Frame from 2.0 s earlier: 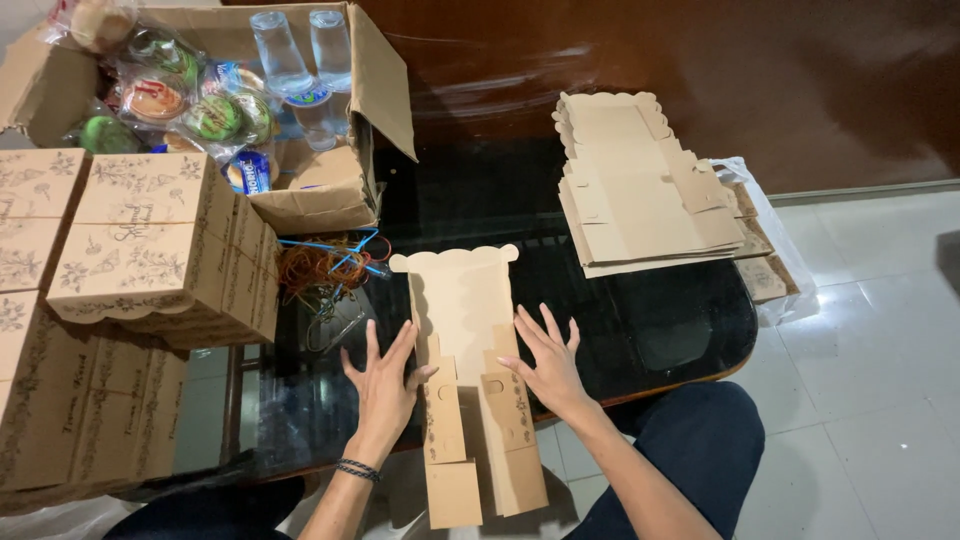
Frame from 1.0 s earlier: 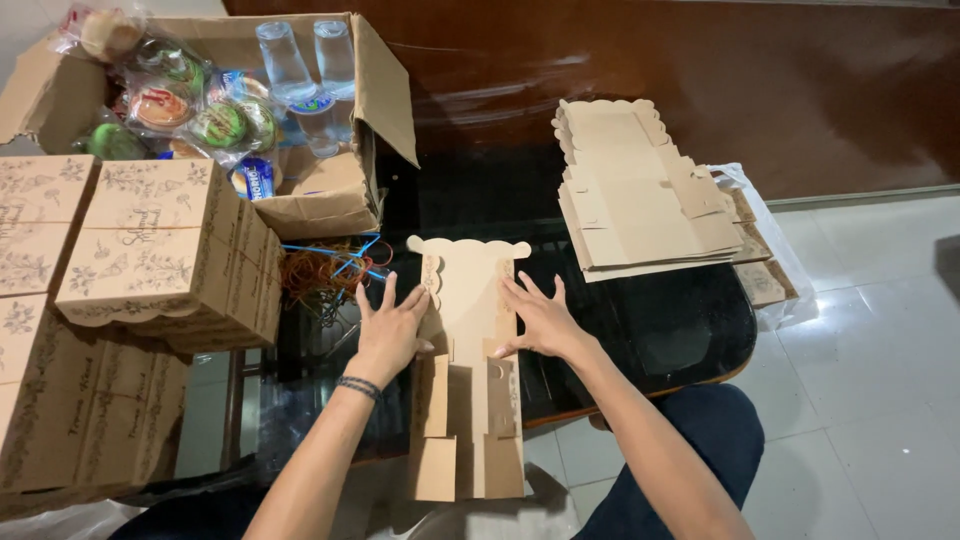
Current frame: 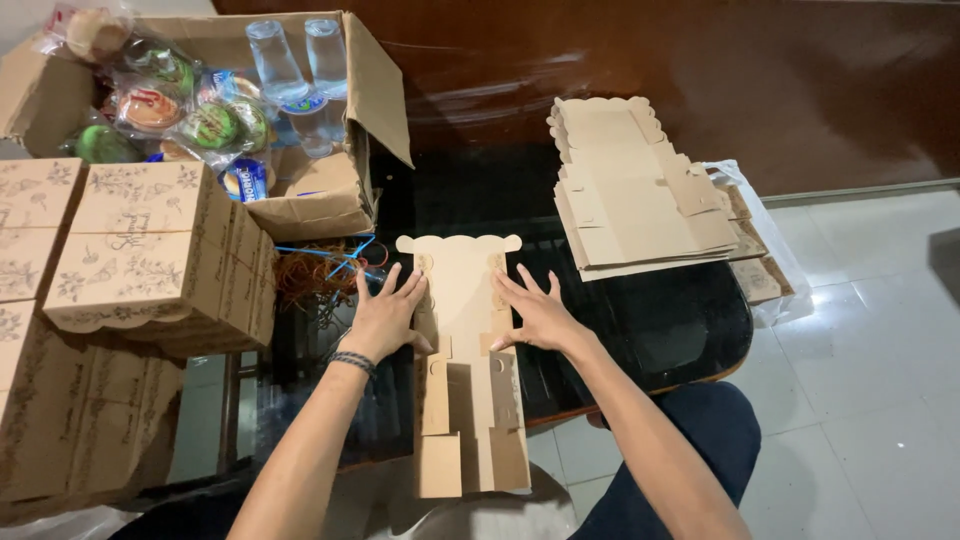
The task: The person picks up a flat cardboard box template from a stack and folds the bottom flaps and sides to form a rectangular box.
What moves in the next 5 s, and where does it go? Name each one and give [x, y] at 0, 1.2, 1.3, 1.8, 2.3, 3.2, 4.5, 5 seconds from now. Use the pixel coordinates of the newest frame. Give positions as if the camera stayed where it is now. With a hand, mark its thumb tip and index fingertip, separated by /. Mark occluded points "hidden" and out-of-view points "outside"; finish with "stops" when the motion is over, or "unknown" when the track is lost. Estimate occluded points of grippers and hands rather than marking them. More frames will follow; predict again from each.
brown cardboard box template with scalloped edge: [466, 360] [474, 323] [476, 318] [478, 307] [479, 307] [484, 309] [472, 299] [470, 299]
left hand: [433, 351]/[423, 281] [418, 437]/[430, 389] [415, 432]/[431, 388] [431, 419]/[444, 396] [441, 419]/[454, 384] [435, 392]/[449, 378] [437, 363]/[424, 377] [433, 361]/[418, 367]
right hand: [490, 356]/[492, 282] [524, 415]/[507, 355] [526, 412]/[509, 355] [544, 399]/[535, 371] [522, 410]/[516, 360] [550, 399]/[526, 371] [509, 353]/[531, 362] [503, 352]/[529, 349]

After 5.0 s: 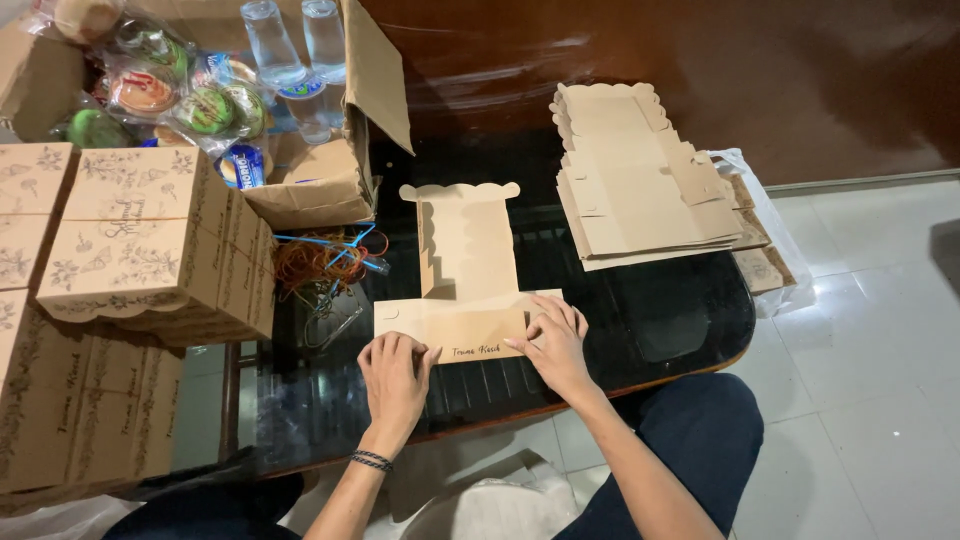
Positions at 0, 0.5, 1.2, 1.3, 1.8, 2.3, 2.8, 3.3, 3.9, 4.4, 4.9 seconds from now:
brown cardboard box template with scalloped edge: [471, 288] [470, 289] [469, 288] [470, 288] [471, 290] [468, 290] [471, 288] [473, 285] [468, 280] [470, 321] [472, 342]
left hand: [434, 350]/[419, 356] [430, 361]/[457, 339] [457, 372]/[459, 340] [458, 370]/[460, 337] [459, 371]/[460, 338] [458, 372]/[459, 340] [458, 374]/[460, 341] [457, 372]/[459, 340] [459, 365]/[453, 342] [461, 371]/[444, 351] [446, 366]/[432, 317]
right hand: [504, 341]/[530, 338] [504, 341]/[517, 308] [433, 390]/[451, 329] [444, 386]/[465, 327] [485, 368]/[510, 318] [495, 344]/[525, 307] [504, 264]/[521, 243] [525, 273]/[515, 243] [513, 260]/[510, 268] [514, 310]/[511, 301] [512, 329]/[506, 320]

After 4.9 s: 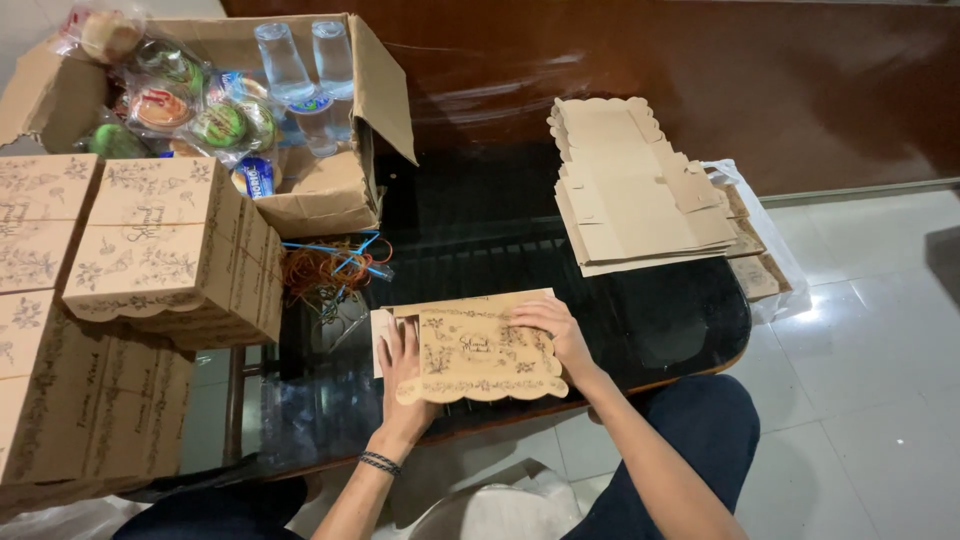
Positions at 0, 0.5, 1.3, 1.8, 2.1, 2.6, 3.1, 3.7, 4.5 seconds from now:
brown cardboard box template with scalloped edge: [474, 345] [473, 354] [471, 354] [468, 355] [470, 357] [471, 356] [472, 359] [472, 334] [474, 315]
left hand: [449, 369]/[435, 321] [443, 369]/[440, 330] [455, 381]/[433, 333] [457, 382]/[440, 331] [450, 381]/[436, 333] [442, 381]/[436, 335] [449, 375]/[442, 334] [464, 384]/[443, 364] [462, 391]/[447, 343]
right hand: [513, 332]/[508, 324] [514, 341]/[505, 329] [509, 329]/[519, 296] [462, 328]/[493, 293] [423, 335]/[447, 297] [385, 337]/[405, 306] [429, 459]/[439, 374] [518, 341]/[492, 330] [490, 320]/[470, 302]

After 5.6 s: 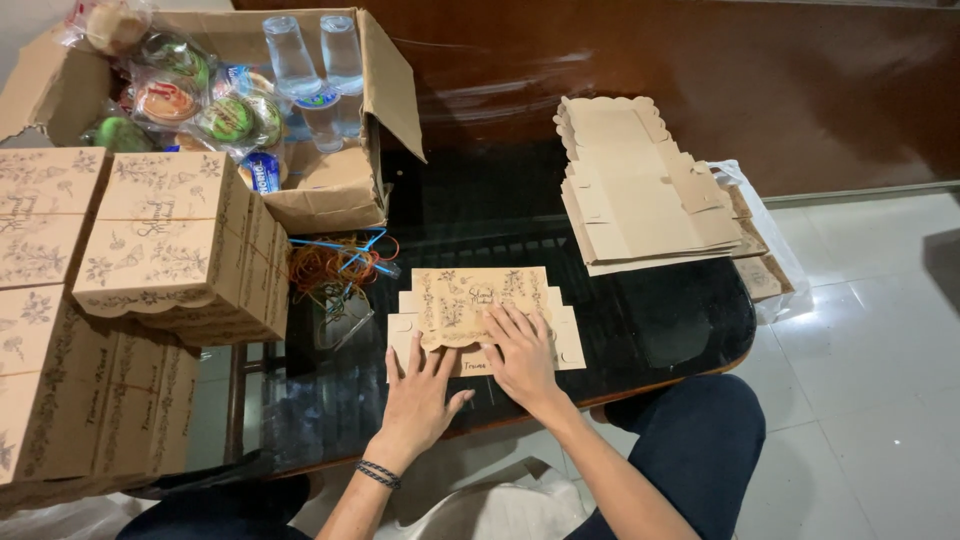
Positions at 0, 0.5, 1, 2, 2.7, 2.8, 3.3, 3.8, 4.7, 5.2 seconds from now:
left hand: [471, 390]/[456, 341] [471, 394]/[454, 339] [470, 397]/[448, 349] [442, 377]/[436, 349] [444, 376]/[433, 347] [442, 376]/[433, 347] [445, 377]/[434, 353] [461, 389]/[412, 335] [435, 267]/[367, 229] [447, 294]/[438, 265]
right hand: [482, 342]/[481, 312] [502, 316]/[495, 299] [474, 350]/[481, 328] [479, 358]/[477, 339] [422, 330]/[430, 288] [434, 325]/[443, 284] [497, 307]/[508, 273] [544, 336]/[570, 290] [550, 331]/[554, 292] [553, 334]/[557, 294]

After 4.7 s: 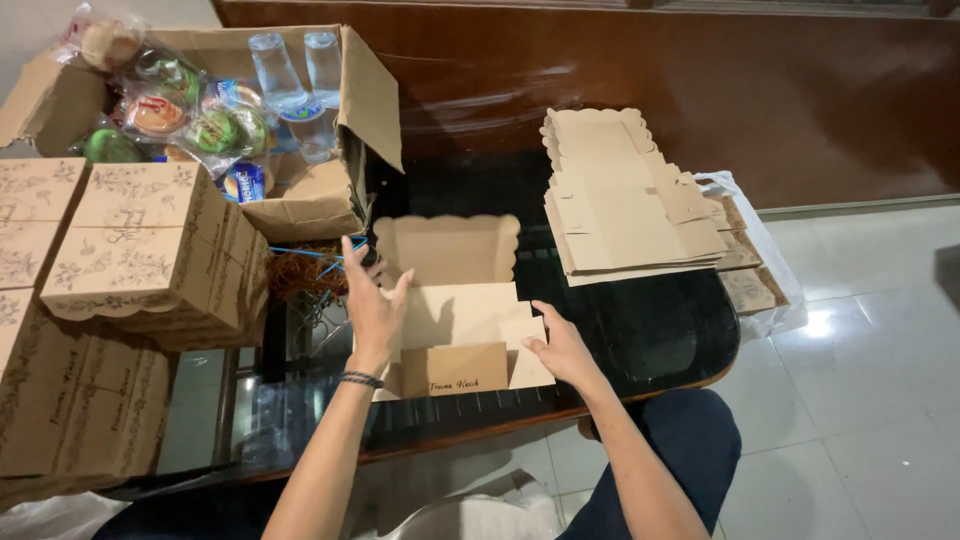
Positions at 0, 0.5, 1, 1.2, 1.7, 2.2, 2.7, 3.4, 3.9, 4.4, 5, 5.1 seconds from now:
brown cardboard box template with scalloped edge: [453, 312] [452, 315] [452, 315] [451, 316] [449, 311] [440, 325] [436, 313] [435, 297] stops
left hand: [409, 277]/[339, 239] [427, 303]/[419, 275] [432, 301]/[422, 279] [428, 305]/[421, 281] [463, 368]/[463, 352] [480, 406]/[477, 417] [509, 403]/[477, 382] [493, 359]/[489, 352] stops
right hand: [526, 342]/[531, 302] [528, 345]/[534, 304] [523, 350]/[534, 311] [521, 354]/[539, 315] [522, 344]/[529, 321] [511, 346]/[517, 342] [505, 356]/[517, 377] [513, 340]/[505, 350] stops

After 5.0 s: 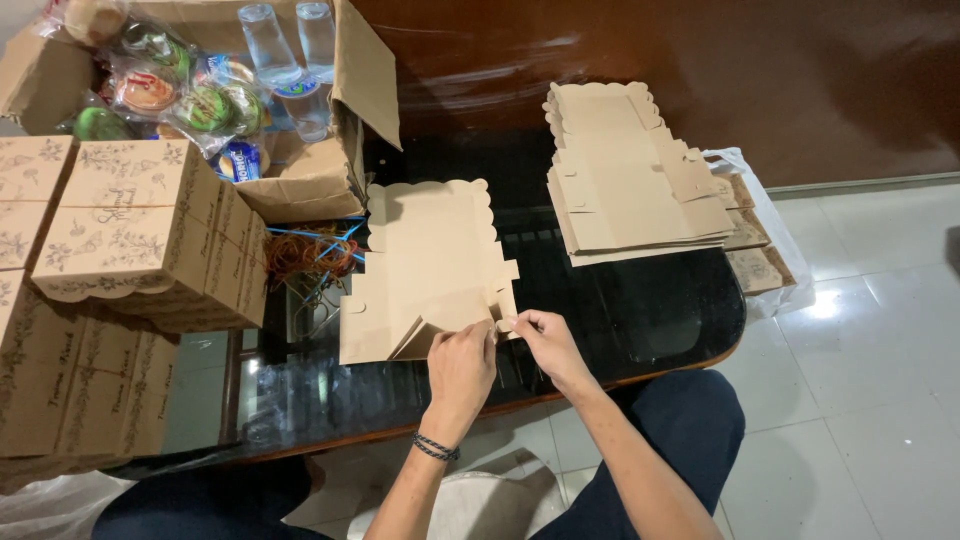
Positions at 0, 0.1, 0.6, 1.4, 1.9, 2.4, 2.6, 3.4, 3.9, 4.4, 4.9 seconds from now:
brown cardboard box template with scalloped edge: [432, 276] [433, 276] [434, 276] [447, 269] stops

